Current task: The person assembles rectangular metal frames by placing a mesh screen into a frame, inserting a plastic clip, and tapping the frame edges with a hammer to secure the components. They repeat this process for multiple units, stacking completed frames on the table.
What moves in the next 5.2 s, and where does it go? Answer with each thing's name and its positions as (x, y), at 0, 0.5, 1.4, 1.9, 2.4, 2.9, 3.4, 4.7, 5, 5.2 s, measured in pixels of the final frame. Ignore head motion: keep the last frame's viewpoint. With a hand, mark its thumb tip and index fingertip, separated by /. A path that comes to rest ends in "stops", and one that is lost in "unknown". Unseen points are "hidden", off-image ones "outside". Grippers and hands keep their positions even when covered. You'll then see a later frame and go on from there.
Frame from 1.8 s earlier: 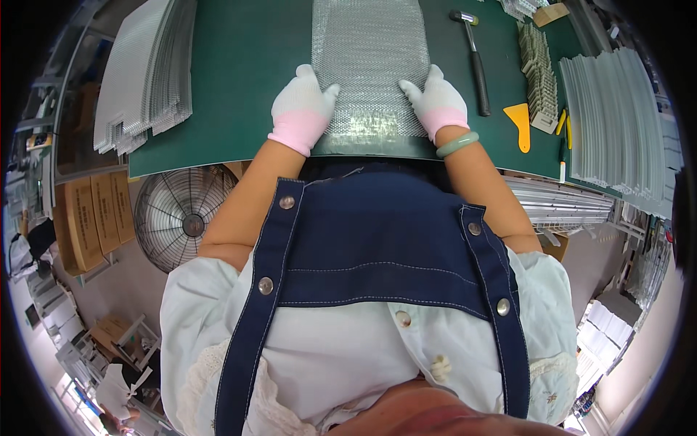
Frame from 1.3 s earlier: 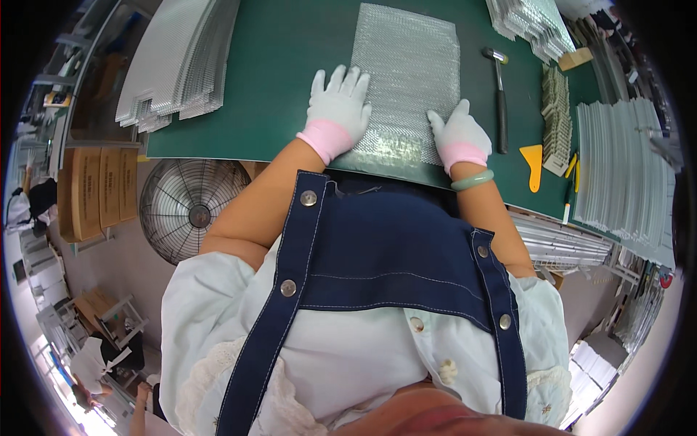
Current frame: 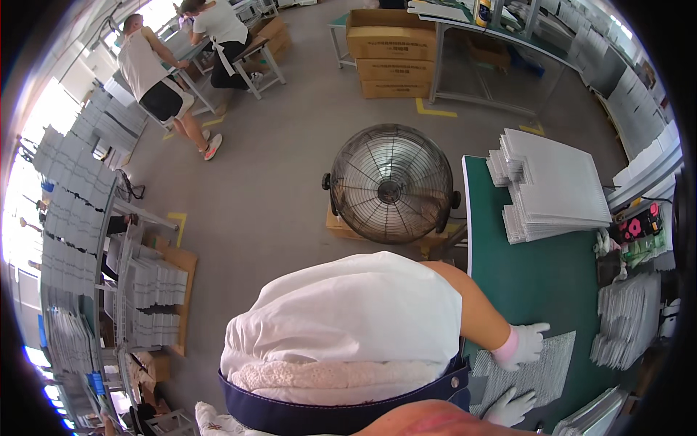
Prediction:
layered metal mesh pad: (530, 371) (530, 371) (530, 371) (530, 371) (530, 371) (530, 371) (530, 371) (530, 371) (510, 382) (511, 382)
thin metal mesh sheet: hidden hidden (593, 432) outside outside (566, 425) (558, 401) (515, 382) stops
left hand: (513, 369)/(528, 356) (512, 371)/(540, 364) (502, 360)/(530, 351) (500, 359)/(529, 352) (496, 357)/(519, 348) (548, 418)/(578, 391) (573, 370)/(579, 373) (507, 366)/(523, 337) (493, 366)/(512, 341) (495, 364)/(514, 340)
right hand: (516, 388)/(536, 393) (506, 388)/(529, 391) outside unknown

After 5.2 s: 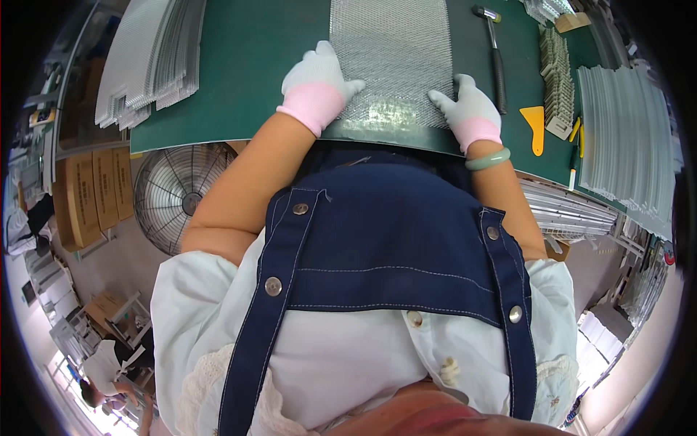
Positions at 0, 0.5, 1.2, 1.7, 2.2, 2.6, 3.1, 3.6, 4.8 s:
layered metal mesh pad: (390, 52) (389, 51) (403, 37) (395, 60) (385, 68) (389, 83) (389, 86) (388, 81) (413, 77)
thin metal mesh sheet: (390, 52) (390, 51) (411, 40) (398, 65) (386, 74) (389, 88) (388, 91) (387, 84) (413, 80)
gray-green plastic clip: hidden (559, 127) (567, 121) (553, 181) (402, 199) (389, 174) (387, 166) (385, 165) (398, 155)
left hand: (356, 80)/(323, 57) (371, 133)/(362, 110) (371, 112)/(369, 92) (347, 142)/(351, 156) (350, 131)/(358, 138) (357, 134)/(361, 135) (356, 135)/(361, 137) (371, 152)/(371, 152) (390, 104)/(409, 77)
right hand: (437, 95)/(461, 79) (412, 131)/(423, 101) (554, 115)/(567, 102) (552, 187)/(557, 169) (401, 194)/(398, 177) (396, 157)/(395, 151) (394, 154)/(394, 150) (397, 148)/(389, 147) (394, 144)/(381, 154)

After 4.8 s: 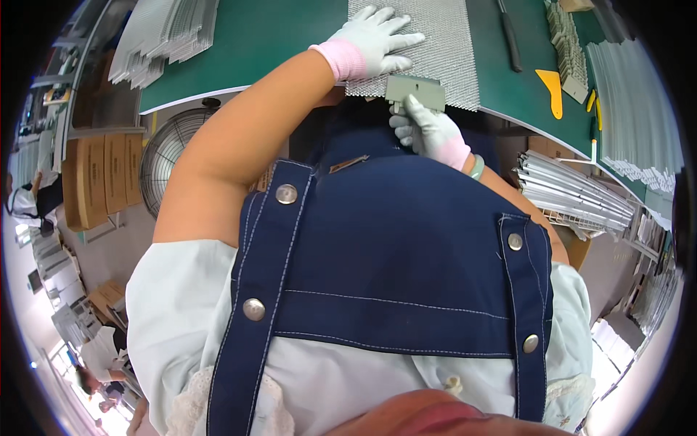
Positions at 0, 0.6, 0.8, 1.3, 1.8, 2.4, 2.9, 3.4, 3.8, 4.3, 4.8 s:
layered metal mesh pad: (427, 38) (435, 55) (438, 61) (441, 61) (417, 37) (425, 27) (450, 18) (416, 56) stops
thin metal mesh sheet: (427, 38) (435, 55) (438, 61) (441, 61) (417, 37) (425, 27) (450, 18) (416, 56) stops
gray-green plastic clip: (415, 93) (427, 112) (425, 112) (427, 111) (420, 113) stops
bendable aluminum frame strip: hidden hidden hidden hidden hidden hidden hidden (538, 208) (579, 179) (477, 183) (421, 105)
right hand: (411, 95)/(397, 108) (424, 112)/(407, 125) (423, 115)/(406, 125) (422, 114)/(407, 126) (458, 151)/(448, 162) (449, 69)/(474, 49) (542, 184)/(542, 203) (548, 198)/(543, 196) (566, 166)/(554, 152) (576, 189)/(614, 156) (484, 72)/(496, 48)

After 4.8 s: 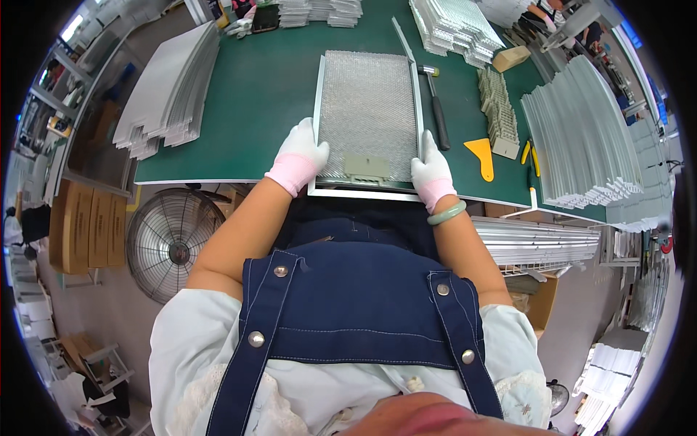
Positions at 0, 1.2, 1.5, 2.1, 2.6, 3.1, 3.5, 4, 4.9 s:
bendable aluminum frame strip: (365, 194) (369, 246) (362, 246) (359, 239) (358, 237) stops
left hand: (321, 141)/(309, 129) (306, 212)/(310, 218) (307, 211)/(309, 216) (309, 196)/(317, 192) (310, 194)/(319, 195) (312, 192)/(316, 193) (311, 215)/(308, 218) (302, 198)/(307, 208) (309, 205)/(315, 207)
right hand: (418, 156)/(428, 132) (411, 211)/(406, 205) (414, 210)/(409, 202) (411, 205)/(407, 193) (411, 204)/(407, 188) stops

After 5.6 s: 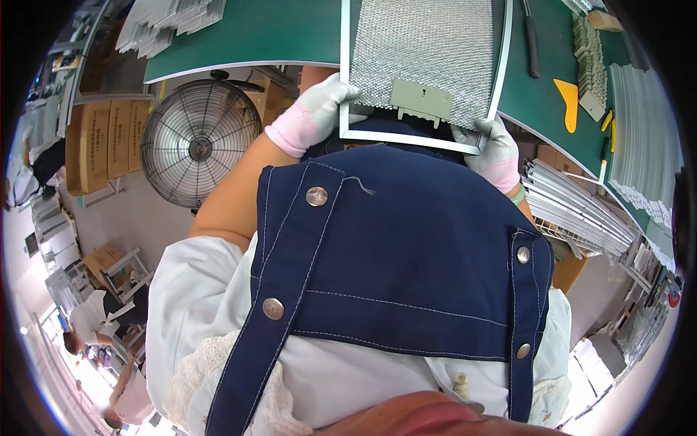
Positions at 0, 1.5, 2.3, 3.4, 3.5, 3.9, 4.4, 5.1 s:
layered metal mesh pad: (425, 46) (425, 46) (428, 56) (434, 58) (435, 58) (433, 55) (427, 56) (434, 61)
thin metal mesh sheet: (425, 46) (425, 46) (428, 56) (434, 58) (435, 58) (433, 55) (427, 56) (434, 61)
bendable aluminum frame strip: (409, 140) (409, 142) (410, 140) (419, 141) (420, 141) (417, 136) (422, 130) (426, 130)
left hand: (353, 88)/(369, 76) (358, 97)/(367, 92) (366, 87)/(376, 81) (373, 98)/(374, 88) (375, 95)/(376, 87) (374, 90)/(374, 80) (374, 76)/(374, 72) (383, 83)/(389, 82)
right hand: (480, 121)/(478, 96) (478, 121)/(476, 97) (481, 112)/(476, 100) (485, 122)/(477, 118) (490, 120)/(481, 117) (484, 110)/(477, 107) (490, 109)/(483, 104) (489, 105)/(481, 100)

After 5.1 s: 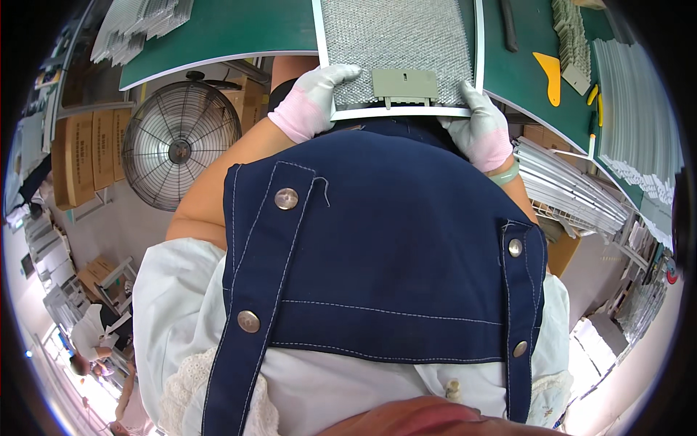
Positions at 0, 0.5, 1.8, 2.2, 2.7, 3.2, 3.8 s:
layered metal mesh pad: (399, 35) (396, 32) (385, 20) (380, 16) (382, 11) (385, 25) (388, 35)
thin metal mesh sheet: (399, 35) (396, 32) (385, 20) (380, 16) (382, 11) (385, 25) (388, 35)
gray-green plastic clip: (404, 84) (404, 84) (382, 67) (377, 63) (376, 64) (379, 74) (390, 79)
bendable aluminum frame strip: (401, 111) (394, 106) (376, 93) (374, 89) (370, 91) (379, 98) (388, 103)
left hand: (353, 66)/(360, 65) (349, 57)/(350, 60) (344, 79)/(362, 75) (362, 76)/(367, 80) (353, 80)/(364, 86) (331, 57)/(338, 57) (346, 77)/(353, 62)
right hand: (466, 82)/(458, 78) (461, 79)/(454, 81) (447, 79)/(443, 83) (440, 75)/(437, 79) (439, 77)/(436, 80) (439, 86)/(431, 83) (455, 82)/(449, 83)

